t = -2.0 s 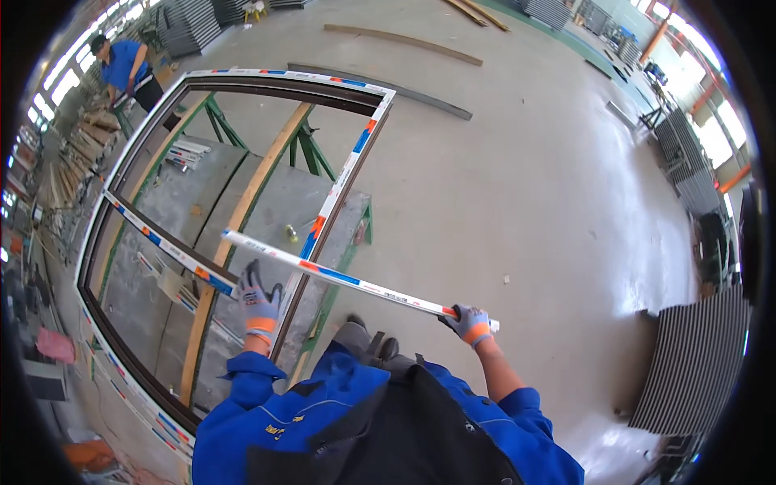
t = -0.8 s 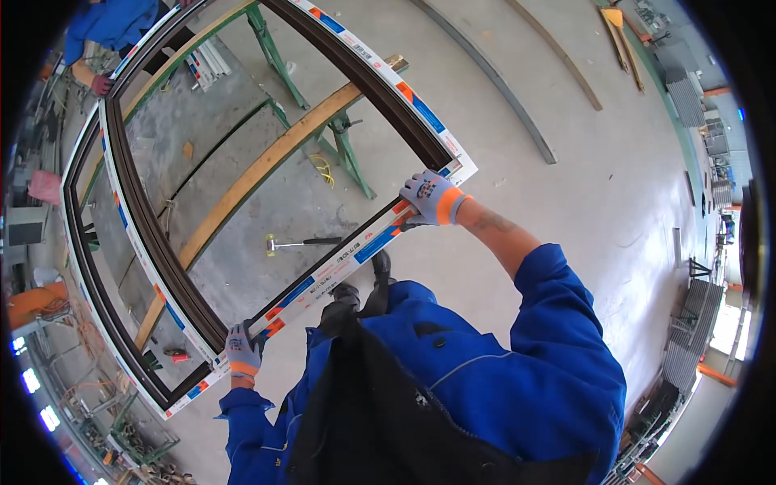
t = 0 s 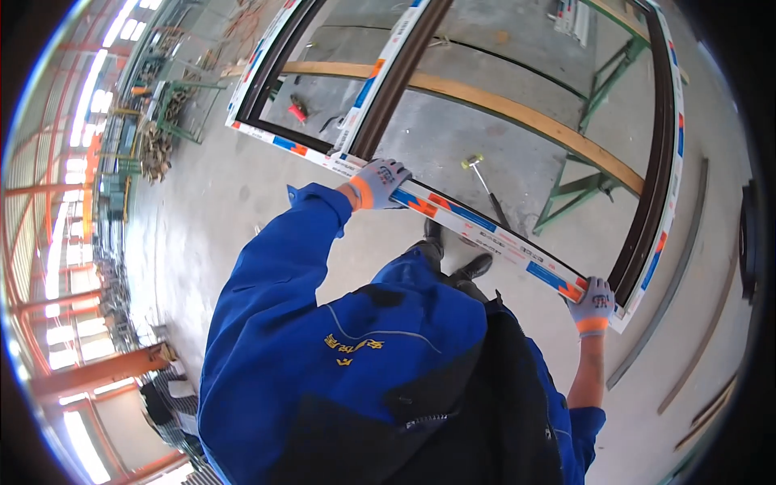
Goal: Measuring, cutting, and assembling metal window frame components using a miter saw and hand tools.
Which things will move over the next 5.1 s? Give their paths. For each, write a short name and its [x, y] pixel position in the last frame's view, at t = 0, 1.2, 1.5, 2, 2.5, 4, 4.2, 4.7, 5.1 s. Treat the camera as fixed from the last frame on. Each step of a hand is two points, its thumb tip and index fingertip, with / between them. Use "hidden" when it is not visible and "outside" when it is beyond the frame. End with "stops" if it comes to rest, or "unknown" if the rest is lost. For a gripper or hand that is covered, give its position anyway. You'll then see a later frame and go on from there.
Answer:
short white glazing bead strip: [491, 227] [487, 224] [490, 221] [481, 219] [498, 221] [429, 198] stops
long white glazing bead strip: hidden hidden hidden hidden [294, 24] [294, 24] [301, 19] [254, 32] [255, 15]
long white glazing bead strip: hidden hidden hidden hidden hidden [350, 41] [359, 26] [318, 31] [328, 15]
left hand: [401, 204]/[406, 174] [438, 215]/[438, 188] [433, 211]/[433, 182] [457, 197]/[461, 164] [494, 192]/[497, 172] [315, 100]/[306, 94] [330, 116]/[321, 103] [290, 109]/[300, 109] [291, 136]/[299, 124]
right hand: [566, 294]/[587, 287] [577, 295]/[598, 275] [575, 294]/[597, 278] [568, 279]/[589, 255] [513, 187]/[521, 203] [493, 197]/[510, 197] [495, 195]/[512, 197] [488, 196]/[506, 199] [363, 138]/[377, 134]

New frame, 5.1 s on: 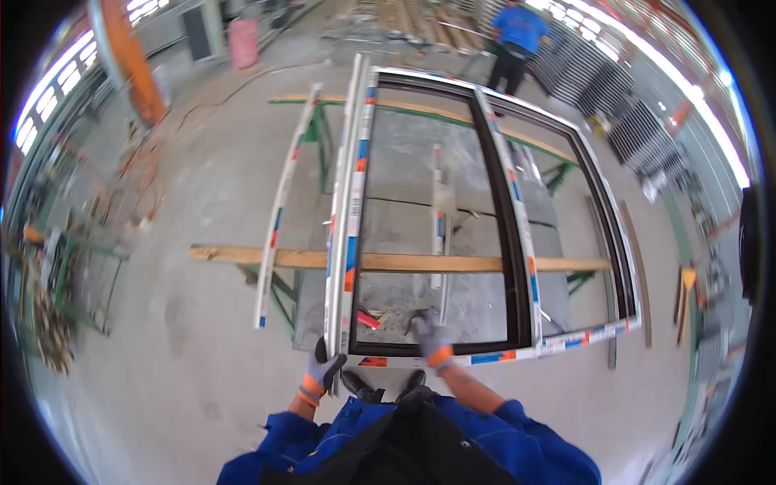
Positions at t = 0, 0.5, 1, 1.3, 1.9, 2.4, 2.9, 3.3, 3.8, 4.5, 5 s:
long white glazing bead strip: [343, 194] [473, 183] [498, 193] [480, 223] [262, 311] [108, 340] [156, 401] [105, 401] [61, 362] [36, 347] [39, 342]
long white glazing bead strip: [353, 194] [462, 203] [579, 220] [591, 219] hidden hidden hidden hidden hidden hidden hidden
left hand: [343, 356]/[337, 339] [383, 349]/[377, 338] [394, 371]/[382, 363] [399, 384]/[388, 376] [340, 410]/[324, 403] [265, 422]/[256, 420] outside [143, 371]/[143, 368] [103, 344]/[112, 356] [69, 332]/[75, 341] [69, 321]/[73, 330]
right hand: [412, 326]/[418, 316] [398, 316]/[406, 306] [564, 287]/[571, 287] [561, 280]/[577, 274] [313, 386]/[310, 385] [221, 398]/[219, 395] [171, 259]/[172, 269] [135, 343]/[138, 345] [106, 287]/[109, 298] [101, 245]/[103, 256] [28, 235]/[30, 225]

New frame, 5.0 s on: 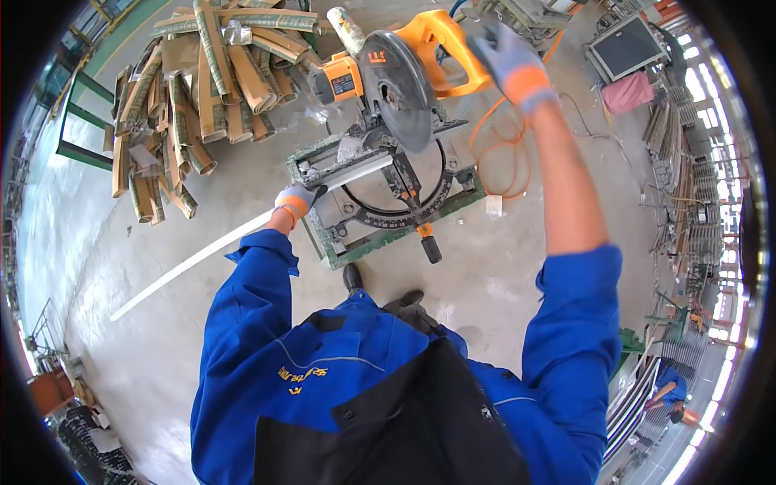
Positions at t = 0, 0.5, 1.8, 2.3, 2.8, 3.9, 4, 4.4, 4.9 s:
long white glazing bead strip: [249, 227] [257, 222] [249, 224] [249, 225] [237, 204] [284, 237] [318, 243] [439, 239] [548, 351]
orange miter saw: [398, 112] [410, 122] [406, 143] [404, 147] [385, 133] [384, 80] [384, 80] hidden hidden
left hand: [324, 188]/[303, 190] [326, 185]/[306, 191] [320, 184]/[303, 187] [317, 187]/[303, 187] [300, 173]/[297, 168] [277, 251]/[272, 245] [303, 249]/[295, 242] [468, 224]/[470, 213] [594, 309]/[587, 316]
right hand: [480, 46]/[492, 38] [458, 62]/[470, 65] [475, 150]/[487, 140] [467, 156]/[485, 147] [432, 173]/[457, 158] [490, 203]/[491, 199] [464, 307]/[465, 305] [394, 396]/[386, 395] [427, 417]/[423, 425]

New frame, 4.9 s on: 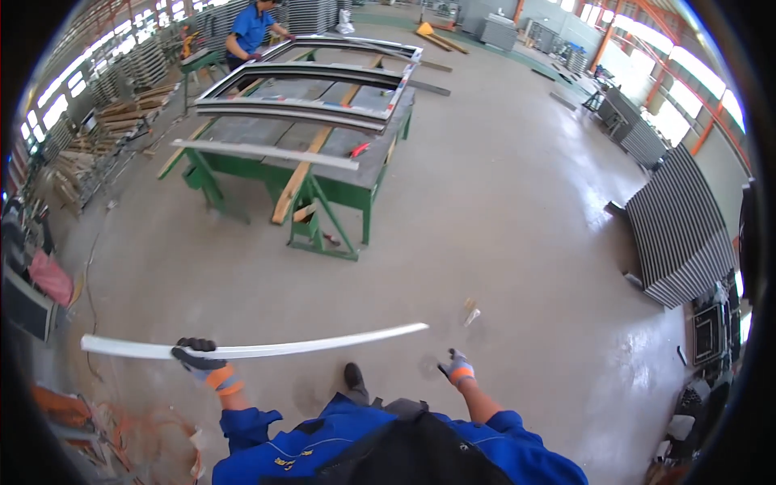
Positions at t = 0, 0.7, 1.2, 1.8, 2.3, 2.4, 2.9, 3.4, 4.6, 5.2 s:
long white glazing bead strip: [261, 350] [395, 166] [378, 115] [372, 91] [358, 68] [357, 64] [347, 59] [348, 65] [338, 61] [351, 65]
left hand: [171, 349]/[186, 345] [309, 163]/[318, 167] [356, 147]/[352, 150] [338, 144]/[334, 148] [359, 121]/[348, 125] [360, 116]/[350, 119] [333, 116]/[321, 121] [324, 126]/[314, 129] [331, 114]/[320, 124] [343, 107]/[323, 112]
right hand: [439, 364]/[451, 350] [508, 303]/[516, 302] [473, 215]/[482, 215] [457, 170]/[465, 172] [435, 128]/[430, 127] [430, 123]/[425, 122] [411, 112]/[407, 111] [417, 115]/[411, 116] [381, 119]/[377, 119] [391, 120]/[384, 118]

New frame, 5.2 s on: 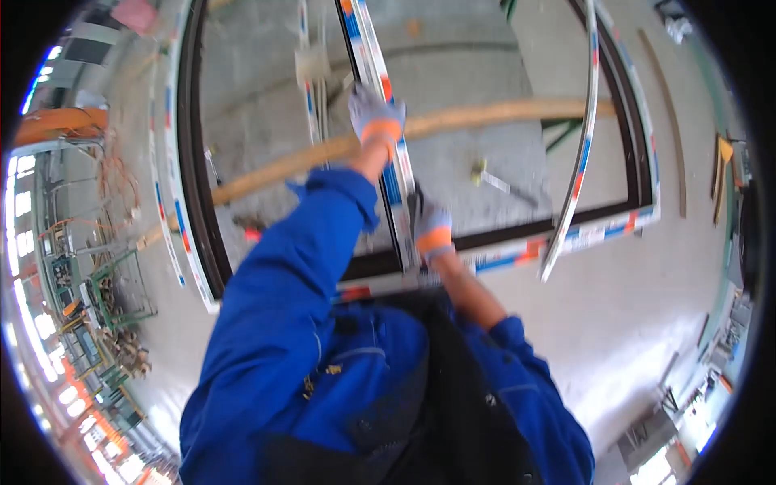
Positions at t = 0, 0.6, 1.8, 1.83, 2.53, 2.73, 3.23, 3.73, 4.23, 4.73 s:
long white glazing bead strip: [386, 87] [391, 129] [395, 71] [403, 63] stops
long white glazing bead strip: [590, 115] [590, 115] [590, 115] [590, 115] [601, 115] [635, 119] [668, 230] [676, 140] [681, 139] [674, 118]
left hand: [402, 102]/[357, 83] [409, 87]/[360, 69] [405, 89]/[404, 69] [422, 101]/[420, 83] [497, 146]/[484, 134] [495, 154]/[484, 137] [490, 146]/[490, 143] [570, 186]/[565, 170] [583, 170]/[570, 153] [585, 160]/[571, 140]
right hand: [406, 212]/[415, 191] [414, 178]/[421, 185] [503, 280]/[505, 279] [502, 286]/[503, 284] [553, 278]/[553, 276] [564, 264]/[573, 261] [636, 259]/[646, 256] [610, 210]/[610, 209] [586, 120]/[589, 110] [594, 136]/[598, 118]

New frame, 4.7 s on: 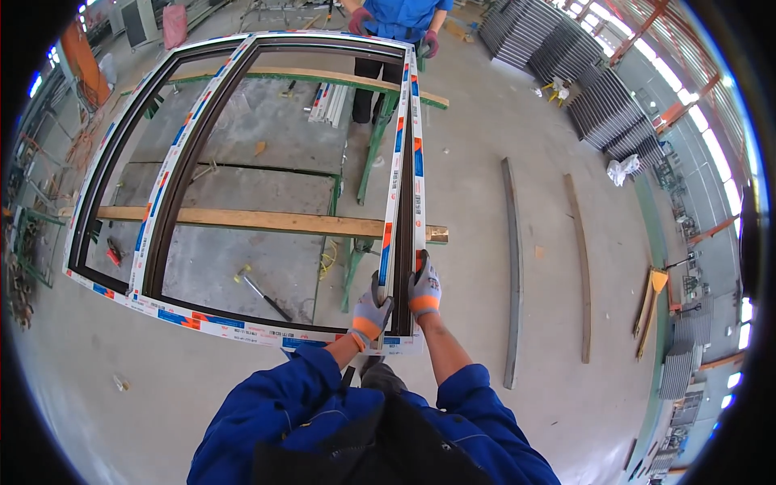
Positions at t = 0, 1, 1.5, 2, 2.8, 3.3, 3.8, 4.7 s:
long white glazing bead strip: [393, 194] [357, 170] [353, 182] [158, 277] [84, 318] [89, 392] [57, 366] [25, 308]
left hand: [389, 299]/[376, 276] [356, 296]/[338, 278] [317, 302]/[308, 292] [246, 415]/[233, 404] [144, 415]/[145, 413] [93, 342]/[98, 343] [65, 324]/[70, 328] [36, 270]/[40, 277]
right hand: [413, 275]/[425, 255] [378, 280]/[393, 258] [424, 243]/[434, 229] [292, 333]/[287, 321] [133, 323]/[139, 311] [99, 326]/[101, 318] [67, 307]/[68, 300] [42, 257]/[46, 249]

